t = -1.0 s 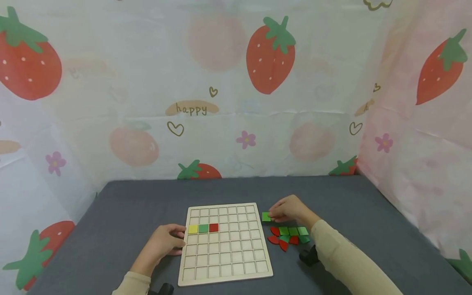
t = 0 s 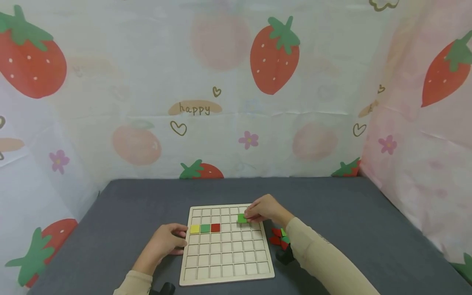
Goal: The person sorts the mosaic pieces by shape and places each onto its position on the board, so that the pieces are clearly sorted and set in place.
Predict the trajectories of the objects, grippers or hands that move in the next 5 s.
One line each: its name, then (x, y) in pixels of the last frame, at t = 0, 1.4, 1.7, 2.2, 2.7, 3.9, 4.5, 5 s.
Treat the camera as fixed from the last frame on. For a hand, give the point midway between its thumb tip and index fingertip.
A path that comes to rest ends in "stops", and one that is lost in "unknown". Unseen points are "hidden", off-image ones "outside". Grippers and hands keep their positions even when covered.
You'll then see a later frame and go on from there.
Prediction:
green square tile: (243, 218) (226, 225) stops
right hand: (241, 210) (226, 216) (226, 217) (226, 218) (226, 219) (258, 208) (273, 211) (285, 212)

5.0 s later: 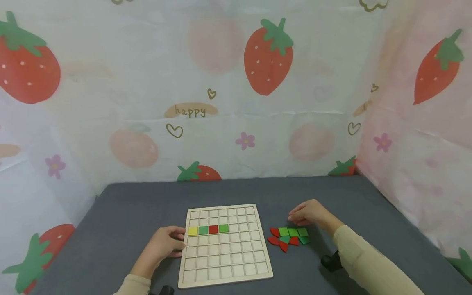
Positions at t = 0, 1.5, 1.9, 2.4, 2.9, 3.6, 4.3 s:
light green square tile: (303, 232) (303, 232) (303, 231) (299, 227) (284, 222) (261, 221) (246, 222)
right hand: (282, 212) (297, 225) (297, 226) (293, 220) (279, 214) (258, 213) (243, 214)

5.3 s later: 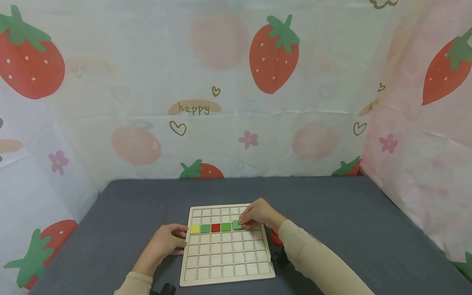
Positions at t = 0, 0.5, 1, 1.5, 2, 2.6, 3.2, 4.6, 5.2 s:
right hand: (236, 216) (235, 217) (235, 218) (235, 219) (243, 209) (262, 210) (276, 214) (290, 225) (291, 226)

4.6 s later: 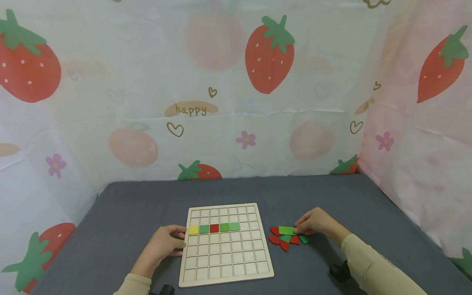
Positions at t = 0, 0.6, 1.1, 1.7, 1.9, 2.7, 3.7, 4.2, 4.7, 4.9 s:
green square tile: (292, 231) (293, 230) (291, 226) (276, 219) (269, 218) (250, 221) (245, 226) stops
right hand: (288, 224) (289, 226) (286, 218) (272, 211) (266, 211) (248, 212) (242, 216) (243, 217) (246, 212) (254, 210)

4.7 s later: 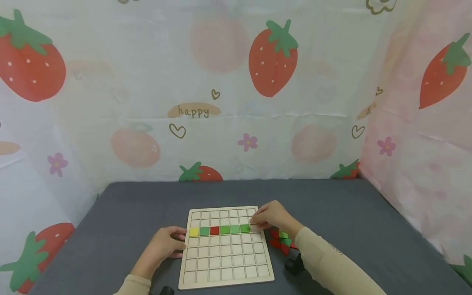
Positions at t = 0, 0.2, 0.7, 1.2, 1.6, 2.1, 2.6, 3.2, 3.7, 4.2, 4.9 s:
green square tile: (283, 234) (283, 234) (283, 234) (283, 234) (284, 233) (283, 233) (284, 234) (283, 232) (278, 225) (267, 224) (257, 225)
right hand: (247, 215) (255, 213) (270, 217) (276, 220) (279, 223) (280, 226) (280, 228) (279, 226) (273, 217) (264, 215) (255, 216)

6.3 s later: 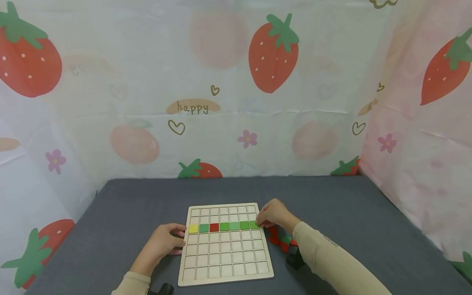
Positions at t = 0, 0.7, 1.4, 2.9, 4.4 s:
red leaf-shaped tile: (273, 231) (273, 231) (273, 231) (271, 228) (218, 227)
right hand: (252, 217) (265, 215) (270, 222) (266, 221) (218, 220)

